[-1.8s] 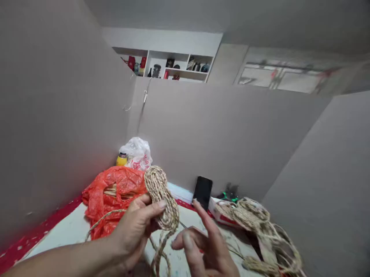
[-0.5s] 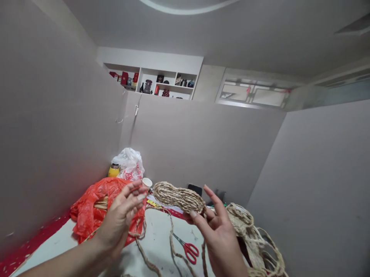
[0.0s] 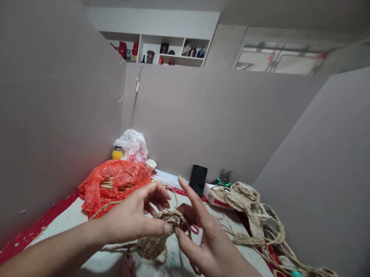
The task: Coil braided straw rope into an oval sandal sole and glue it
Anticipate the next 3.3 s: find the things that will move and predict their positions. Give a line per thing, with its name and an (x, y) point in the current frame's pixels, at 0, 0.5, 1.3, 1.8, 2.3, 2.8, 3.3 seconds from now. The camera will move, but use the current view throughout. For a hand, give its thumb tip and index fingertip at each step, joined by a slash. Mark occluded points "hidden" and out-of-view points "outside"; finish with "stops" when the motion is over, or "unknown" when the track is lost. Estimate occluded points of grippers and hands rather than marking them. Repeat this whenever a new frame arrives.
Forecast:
oval sole of coiled straw rope: (157, 235) (159, 230) (156, 220) (138, 206) (131, 209) (129, 215) (133, 221)
pink hot glue gun: (129, 266) (129, 266) (129, 266) (129, 266) (129, 266) outside (209, 250)
left hand: (172, 234)/(172, 206) (176, 225)/(167, 211) (169, 210)/(166, 198) (151, 195)/(149, 186) (145, 200)/(142, 189) (144, 201)/(139, 193) (149, 211)/(144, 202)
right hand: (179, 227)/(179, 180) (178, 225)/(184, 178) (179, 211)/(179, 185) (189, 196)/(191, 195) outside outside/(145, 275) (195, 248)/(191, 255)

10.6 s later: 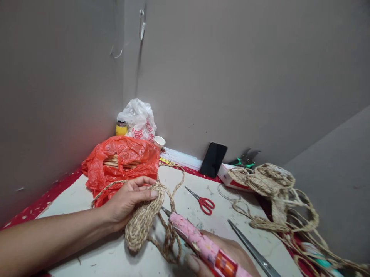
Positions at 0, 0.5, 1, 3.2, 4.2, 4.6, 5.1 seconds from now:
oval sole of coiled straw rope: (144, 218) (120, 201) hidden (98, 258) hidden hidden hidden
pink hot glue gun: (207, 249) (147, 248) stops
left hand: (159, 194)/(156, 186) (149, 186)/(147, 174) (140, 198)/(145, 185) (149, 196)/(148, 181) (154, 179)/(146, 163) (158, 169)/(158, 157) (160, 188)/(162, 188)

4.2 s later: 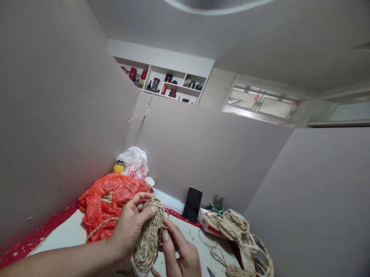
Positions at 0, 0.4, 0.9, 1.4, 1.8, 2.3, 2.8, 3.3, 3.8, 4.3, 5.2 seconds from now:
oval sole of coiled straw rope: (149, 235) (164, 232) (175, 258) (174, 248) (182, 235) (177, 238) (177, 237) (169, 268) stops
left hand: (157, 207)/(151, 198) (162, 200)/(160, 194) (163, 210)/(163, 212) (160, 199)/(165, 205) (180, 228)/(183, 219) (179, 234)/(180, 227) (160, 222)/(152, 207) (167, 235)/(164, 216) (190, 232)/(188, 231) (178, 214)/(174, 228) (173, 213)/(178, 232)
right hand: (165, 233)/(159, 218) (167, 229)/(167, 211) (179, 252)/(172, 228) (178, 245)/(171, 224) (184, 232)/(183, 215) (181, 237)/(182, 224) (179, 233)/(179, 223) (181, 233)/(181, 228) (212, 253)/(192, 230) outside/(171, 223) (186, 243)/(184, 244)

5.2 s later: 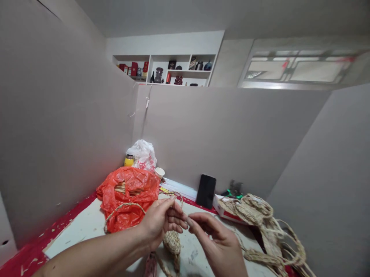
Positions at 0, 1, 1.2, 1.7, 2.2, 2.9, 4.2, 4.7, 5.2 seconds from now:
oval sole of coiled straw rope: (171, 240) (171, 240) (171, 240) (171, 240) (169, 229) (167, 204) (140, 200) (134, 195) (133, 196)
pink hot glue gun: (151, 267) (151, 267) (151, 267) (151, 267) (151, 267) (151, 267) (151, 267) (190, 230) (212, 208)
left hand: (174, 195)/(179, 212) (175, 198)/(189, 214) (176, 199)/(193, 217) (154, 174)/(158, 173) (164, 190)/(165, 187) (170, 209)/(173, 204) (148, 204)/(148, 208) (145, 199)/(144, 199) (142, 197)/(141, 199)
right hand: (186, 221)/(186, 223) (194, 215)/(193, 217) (198, 217)/(199, 224) (178, 224)/(178, 214) unknown

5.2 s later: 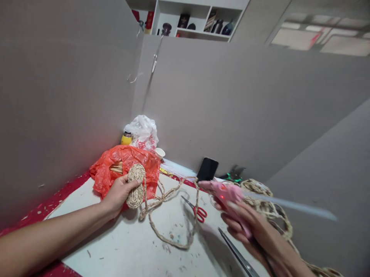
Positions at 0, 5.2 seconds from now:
oval sole of coiled straw rope: (136, 185) (152, 192)
left hand: (143, 181)/(142, 182) (147, 193)/(153, 192)

